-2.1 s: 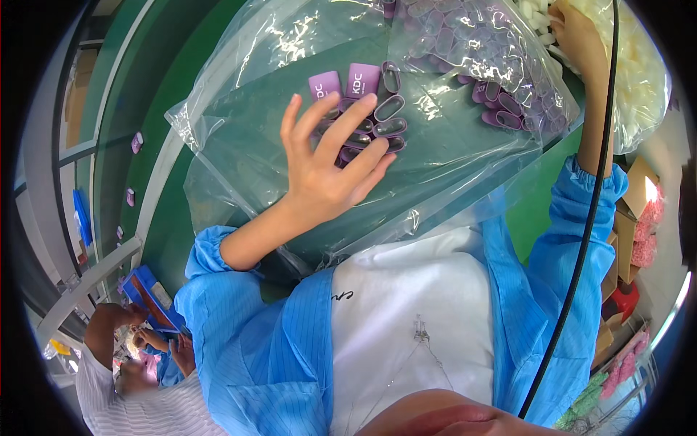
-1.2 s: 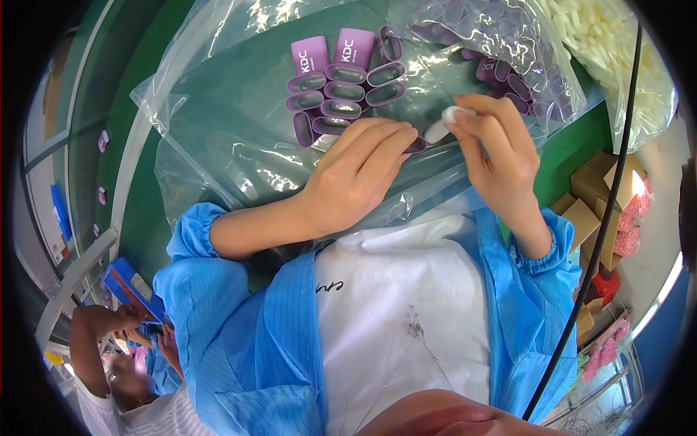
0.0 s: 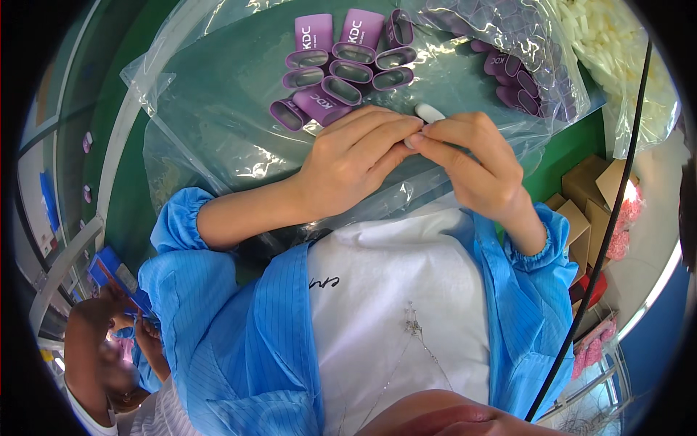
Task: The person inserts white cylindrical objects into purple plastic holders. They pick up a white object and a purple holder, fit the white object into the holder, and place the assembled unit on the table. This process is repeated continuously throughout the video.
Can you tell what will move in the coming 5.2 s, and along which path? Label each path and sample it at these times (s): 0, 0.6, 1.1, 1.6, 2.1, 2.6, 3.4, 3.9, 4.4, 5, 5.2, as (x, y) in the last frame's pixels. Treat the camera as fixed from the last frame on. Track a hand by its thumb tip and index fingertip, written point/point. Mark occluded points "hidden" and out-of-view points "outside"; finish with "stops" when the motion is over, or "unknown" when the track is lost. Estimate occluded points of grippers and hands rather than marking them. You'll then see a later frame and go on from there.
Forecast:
purple plastic holder: (420, 129) (410, 118) (411, 117) (328, 95) (127, 57) (116, 77) (88, 148) stops
purple plastic holder: (288, 114) (288, 114) (288, 114) (288, 114) (288, 114) (288, 114) (393, 153) (397, 129) stops
white oval insert: (412, 142) (402, 130) (404, 125) (338, 86) (130, 46) (124, 59) (105, 104) stops
white oval insert: (430, 113) (430, 113) (430, 113) (430, 113) (430, 113) (428, 106) (419, 127) (386, 141) (391, 140) (396, 141) (397, 142)
left hand: (408, 146)/(418, 121) (404, 149)/(412, 122) (401, 149)/(413, 120) (329, 117)/(335, 68) (115, 61)/(116, 35) (163, 53)/(154, 33) (381, 164)/(383, 133) (387, 149)/(390, 123) (388, 149)/(392, 124) (395, 151)/(395, 125) (396, 152)/(396, 125)
right hand: (438, 167)/(427, 134) (433, 155)/(426, 135) (441, 153)/(432, 134) (424, 137)/(428, 102) (467, 85)/(470, 62) (431, 124)/(430, 95) (425, 142)/(431, 120) (415, 169)/(406, 131) (421, 172)/(407, 144) (423, 157)/(413, 131) (426, 153)/(414, 134)

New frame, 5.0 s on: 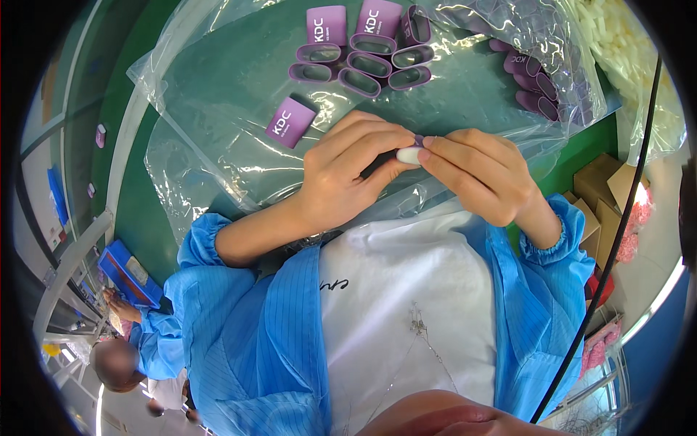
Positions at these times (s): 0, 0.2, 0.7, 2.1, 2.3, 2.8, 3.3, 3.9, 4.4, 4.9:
purple plastic holder: (415, 143) (417, 144) (388, 150) (89, 157) stops
purple plastic holder: (291, 121) (291, 121) (291, 121) (291, 121) (299, 119) (296, 113) (330, 120) (382, 130) (379, 126) (389, 133)
white oval insert: (411, 156) (412, 157) (385, 154) (96, 113) stops
handful of white oval inserts: hidden hidden hidden hidden (504, 75) (464, 71) stops
white oval insert: hidden hidden hidden hidden hidden outside outside (373, 149) (373, 147) (384, 144)
left hand: (409, 162)/(410, 137) (411, 163)/(412, 136) (367, 150)/(367, 123) (264, 113)/(272, 98) (303, 135)/(288, 105) (302, 128)/(296, 93) (329, 134)/(345, 96) (384, 154)/(382, 128) (384, 151)/(386, 120) (388, 155)/(389, 122)
right hand: (438, 170)/(429, 147) (441, 166)/(430, 148) (463, 169)/(475, 143) unknown

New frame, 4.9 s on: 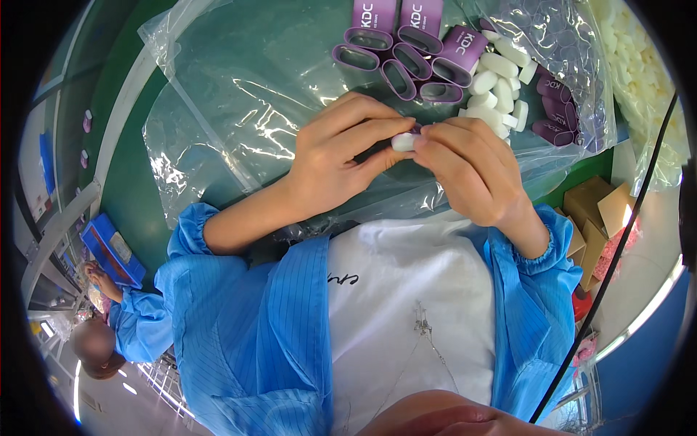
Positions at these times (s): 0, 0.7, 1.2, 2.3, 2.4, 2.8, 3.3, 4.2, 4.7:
purple plastic holder: (412, 131) (419, 135) (411, 138) (108, 67) (103, 69) (89, 141) stops
purple plastic holder: (397, 80) (397, 80) (397, 80) (397, 80) (397, 80) (397, 86) (420, 138) (414, 116) (414, 116)
white oval insert: (405, 142) (413, 141) (405, 148) (111, 57) (107, 63) stops
white oval insert: hidden hidden hidden hidden hidden (491, 126) (520, 143) (415, 124) (416, 127)
left hand: (402, 152)/(409, 120) (410, 155)/(409, 126) (407, 161)/(409, 133) (99, 65)/(101, 49) (99, 59)/(99, 40) (372, 117)/(388, 101) (401, 161)/(400, 144) (400, 134)/(415, 108) (403, 136)/(412, 109)
right hand: (431, 167)/(424, 137) (420, 146)/(426, 133) (422, 152)/(420, 137) (500, 110)/(505, 97) (495, 121)/(492, 101) (479, 131)/(479, 115) (476, 140)/(486, 126) (415, 145)/(416, 121) (429, 150)/(428, 120)

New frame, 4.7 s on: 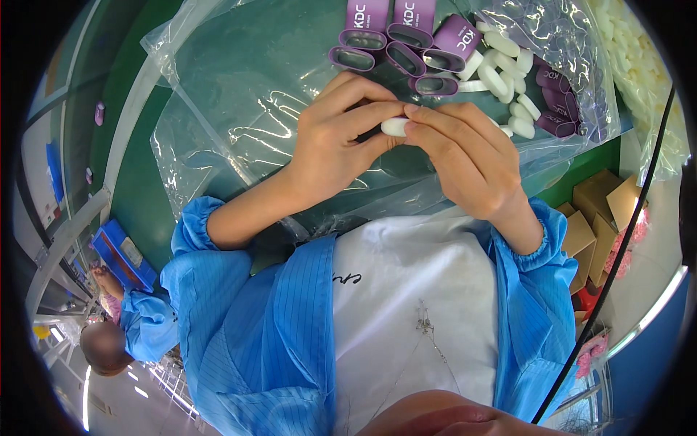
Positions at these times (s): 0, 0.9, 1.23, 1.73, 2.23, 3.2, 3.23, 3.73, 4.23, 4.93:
purple plastic holder: (401, 116) (411, 121) (214, 76) (110, 92) (102, 118) stops
purple plastic holder: (352, 59) (352, 59) (352, 59) (352, 59) (349, 64) (396, 125) (396, 125) (411, 126) (427, 125) (404, 126)
white oval insert: (395, 128) (408, 128) (206, 71) (113, 83) (104, 109) stops
white oval insert: hidden hidden (504, 126) (470, 114) (432, 121) (390, 133) (390, 134) (406, 136) (418, 135) (398, 133)
left hand: (399, 136)/(405, 108) (403, 141)/(412, 113) (207, 74)/(179, 35) (106, 81)/(100, 76) (338, 83)/(321, 39) (397, 139)/(399, 114) (397, 140)/(399, 114) (400, 142)/(402, 115) (417, 141)/(415, 116) (398, 142)/(400, 115)
right hand: (424, 149)/(419, 118) (428, 151)/(424, 128) (511, 122)/(529, 101) (483, 133)/(483, 106) (443, 134)/(438, 107) (419, 158)/(413, 130) (423, 159)/(414, 128) (430, 153)/(432, 126) (426, 146)/(441, 127) (419, 154)/(411, 125)

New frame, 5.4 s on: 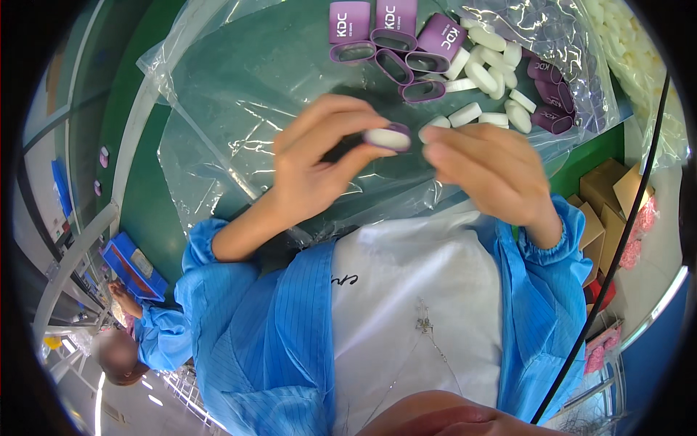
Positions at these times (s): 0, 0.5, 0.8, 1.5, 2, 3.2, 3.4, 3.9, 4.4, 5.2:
purple plastic holder: (391, 134) (116, 100) (99, 184) stops
purple plastic holder: (353, 52) (353, 52) (353, 52) (389, 140) (396, 139) (410, 141) (409, 141) (118, 90) (113, 108) (104, 154)
purple plastic holder: (424, 92) (424, 92) (424, 92) (424, 92) (424, 92) (424, 92) (424, 92) (424, 92) (424, 92) (393, 137)
white oval insert: (387, 140) (119, 91) (108, 134) (108, 134) (108, 134) (108, 134) (108, 134) hidden hidden hidden
white oval insert: (465, 114) (456, 119) (465, 105) (391, 154) (390, 151) (408, 153) (407, 153) (119, 82) (114, 100) (104, 148)
white oval insert: hidden hidden hidden (495, 126) (495, 126) (495, 126) (495, 126) (500, 125) (479, 123) (399, 145)
left hand: (378, 143)/(377, 113) (112, 95)/(113, 83) (274, 60)/(245, 19) (381, 153)/(385, 129) (390, 157)/(393, 133) (399, 164)/(403, 137) (400, 164)/(404, 138) (113, 98)/(110, 81) (197, 55)/(181, 38) (387, 146)/(388, 90)
right hand: (443, 161)/(441, 145) (478, 133)/(468, 113) (469, 126)/(477, 103) (418, 171)/(409, 147) (418, 171)/(409, 148) (426, 172)/(415, 149) (423, 175)/(406, 150) (504, 131)/(507, 114) (481, 130)/(486, 113) (427, 170)/(420, 140)

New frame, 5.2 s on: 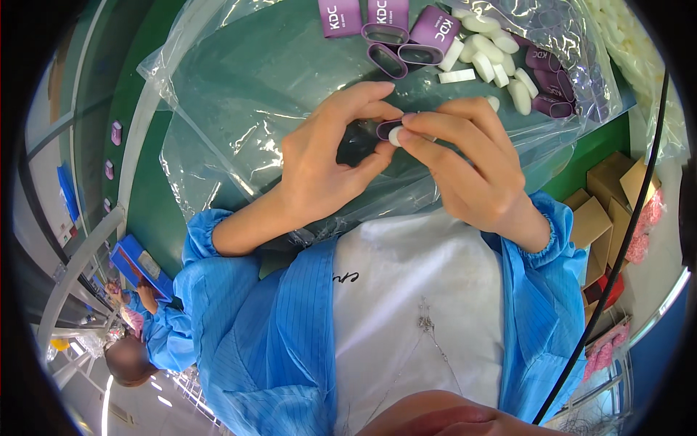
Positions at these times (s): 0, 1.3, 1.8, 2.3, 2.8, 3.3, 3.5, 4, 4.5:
purple plastic holder: (390, 129) (403, 123) (402, 129) (398, 127) (111, 106) (117, 112) stops
purple plastic holder: (387, 61) (387, 61) (387, 61) (387, 61) (387, 61) (387, 61) (385, 63) (399, 111) (407, 107)
white oval insert: (456, 76) (456, 76) (456, 76) (456, 76) (447, 75) (440, 84) (442, 85) (428, 126) (407, 114)
left hand: (387, 140)/(384, 83) (400, 138)/(393, 94) (405, 137)/(397, 99) (400, 138)/(399, 103) (109, 108)/(105, 93) (147, 65)/(141, 49) (345, 85)/(354, 66) (398, 123)/(401, 85) (411, 125)/(406, 75)
right hand: (427, 162)/(417, 131) (439, 159)/(427, 122) (434, 159)/(415, 130) (426, 155)/(415, 132) (463, 86)/(461, 66) (460, 104)/(455, 86) (459, 101)/(452, 86) (448, 138)/(447, 116) (434, 146)/(425, 110)

